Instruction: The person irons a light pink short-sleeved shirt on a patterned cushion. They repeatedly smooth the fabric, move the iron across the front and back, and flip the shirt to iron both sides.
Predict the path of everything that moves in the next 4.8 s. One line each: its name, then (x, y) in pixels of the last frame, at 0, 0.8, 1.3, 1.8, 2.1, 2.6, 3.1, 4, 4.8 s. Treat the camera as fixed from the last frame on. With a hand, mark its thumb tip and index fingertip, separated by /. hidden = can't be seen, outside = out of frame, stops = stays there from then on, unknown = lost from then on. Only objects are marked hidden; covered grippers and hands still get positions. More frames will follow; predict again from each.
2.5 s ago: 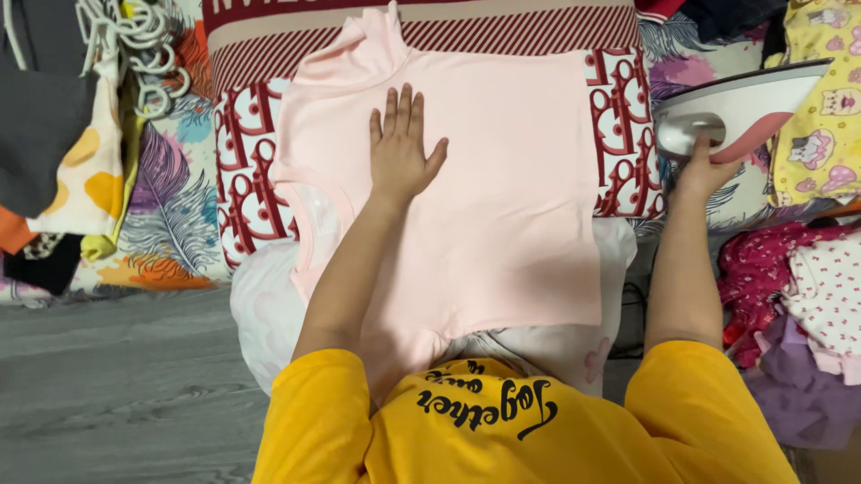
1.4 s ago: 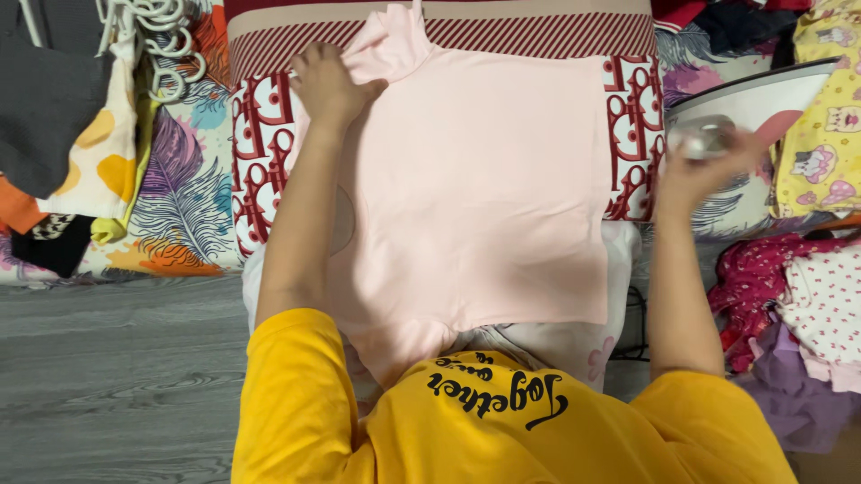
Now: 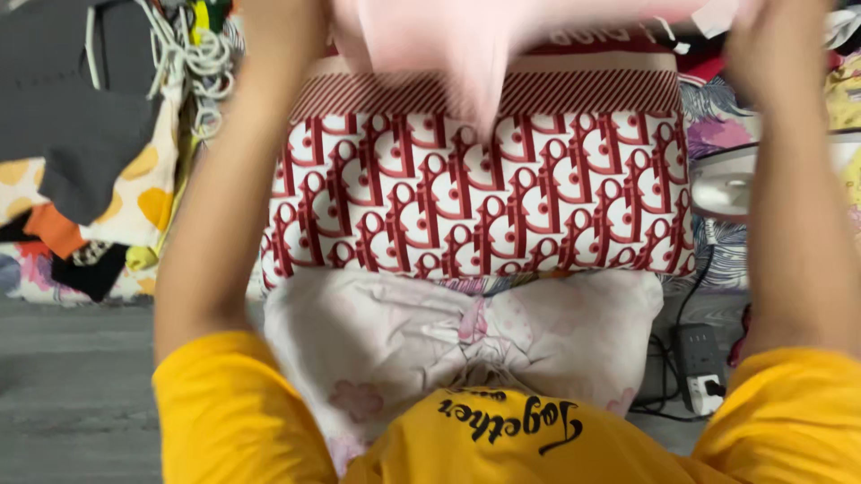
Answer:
light pink short-sleeved shirt: (464, 27) (502, 146) (494, 141) (471, 130) (481, 119) (471, 127) (470, 125) (476, 108) (471, 77)
left hand: (339, 57)/(316, 54) (407, 223)/(396, 198) (386, 39)/(370, 21) (337, 8)/outside (305, 31)/(284, 24) (351, 194)/(322, 164) (354, 206)/(329, 184) (354, 173)/(312, 134) (340, 28)/(311, 30)
right hand: (713, 61)/(707, 38) (630, 238)/(620, 208) (601, 16)/outside (611, 11)/outside (621, 42)/(633, 29) (602, 172)/(639, 132) (601, 189)/(615, 192) (624, 104)/(629, 99) (607, 19)/(624, 24)

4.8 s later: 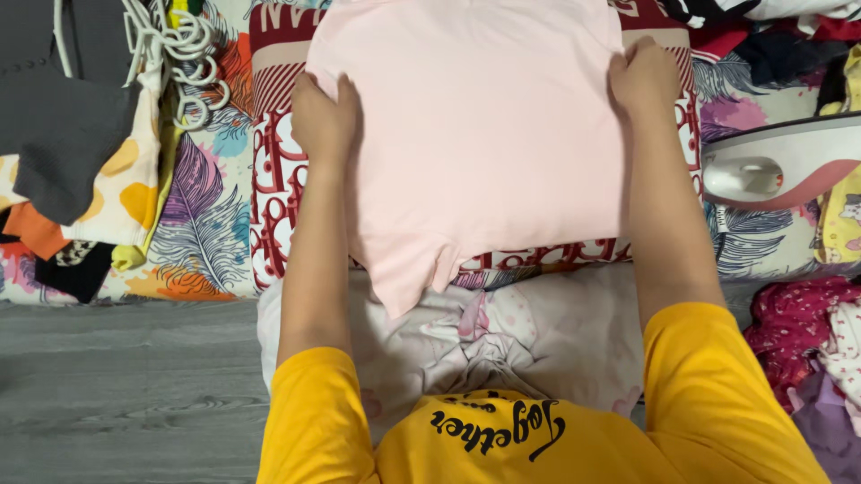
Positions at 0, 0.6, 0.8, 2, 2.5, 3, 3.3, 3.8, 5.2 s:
light pink short-sleeved shirt: (478, 121) (486, 151) (489, 149) (499, 155) (487, 160) (482, 176) (482, 176) (472, 158) (464, 169)
white and pink iron: (783, 164) (783, 164) (783, 164) (783, 164) (783, 164) (795, 197) (786, 172) (434, 274) (403, 285)
left hand: (344, 78)/(316, 81) (336, 50)/(313, 37) (332, 44)/(309, 34) (339, 53)/(307, 33) (603, 278)/(609, 210) (622, 274)/(633, 238) (462, 230)/(459, 216) (337, 211)/(329, 210) (324, 211)/(297, 198)
right hand: (615, 57)/(632, 60) (623, 20)/(649, 11) (622, 23)/(648, 29) (657, 98)/(679, 80) (655, 175)/(671, 164) (752, 200)/(807, 204) (779, 177)/(825, 163) (457, 212)/(490, 184) (459, 237)/(496, 213)

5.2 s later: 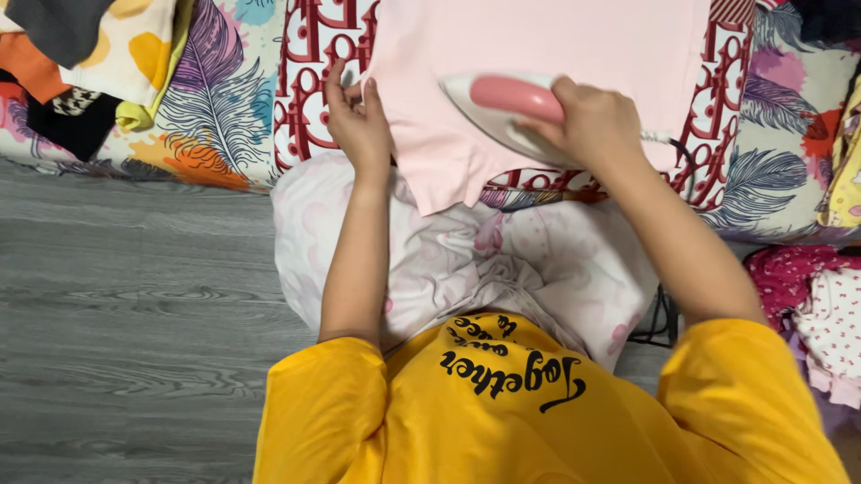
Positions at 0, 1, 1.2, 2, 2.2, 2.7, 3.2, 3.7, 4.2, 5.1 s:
light pink short-sleeved shirt: (531, 54) (551, 44) (550, 48) (543, 54) (550, 45) (533, 64) (535, 48) (541, 43) (550, 51) (576, 62)
white and pink iron: (525, 117) (526, 94) (546, 95) (676, 90) (704, 92) outside outside outside outside (640, 134)
left hand: (370, 83)/(342, 62) (393, 16)/(386, 27) (383, 18)/(380, 29) (380, 23)/(372, 23) (385, 28)/(372, 16) (375, 6)/outside (378, 1)/outside (381, 7)/outside (467, 36)/outside (419, 11)/(403, 11)
right hand: (517, 127)/(560, 105) (505, 105)/(549, 81) (523, 105)/(568, 83) (674, 73)/(720, 37) (701, 88)/(740, 67) (581, 2)/outside outside outside outside (647, 163)/(684, 141)

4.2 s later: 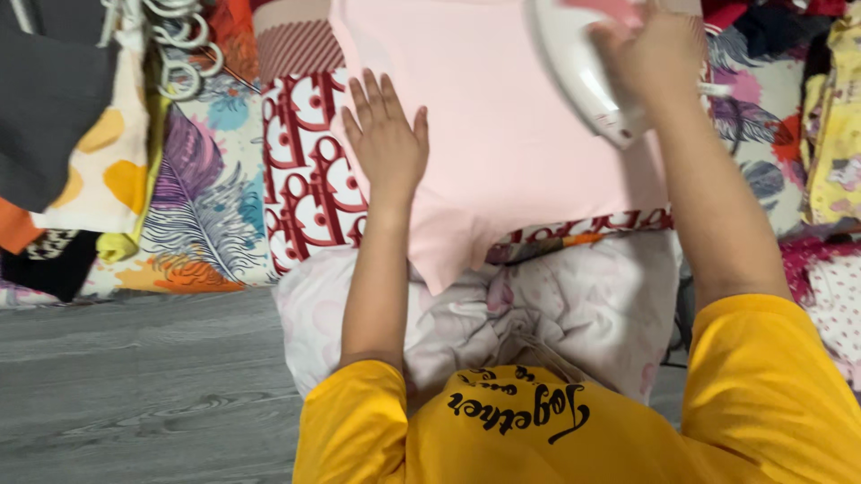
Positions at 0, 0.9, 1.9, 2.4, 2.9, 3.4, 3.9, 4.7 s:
light pink short-sleeved shirt: (504, 114) (531, 124) (530, 122) (540, 128) (546, 125) (540, 117) (545, 104) (546, 116)
white and pink iron: (592, 56) (598, 187) (603, 159) (599, 194) (600, 178) (592, 183) (491, 161) (565, 216)
left hand: (423, 111)/(381, 77) (373, 95)/(357, 96) (391, 120)/(356, 95) (385, 119)/(363, 88) (386, 112)/(358, 95) (385, 106)/(371, 112) (379, 110)/(362, 110) (383, 115)/(367, 108)
right hand: (597, 34)/(638, 9) (614, 205)/(645, 179) (604, 193)/(647, 168) (600, 233)/(630, 200) (603, 210)/(640, 183) (607, 212)/(632, 177) (496, 186)/(524, 156) (571, 251)/(561, 233)

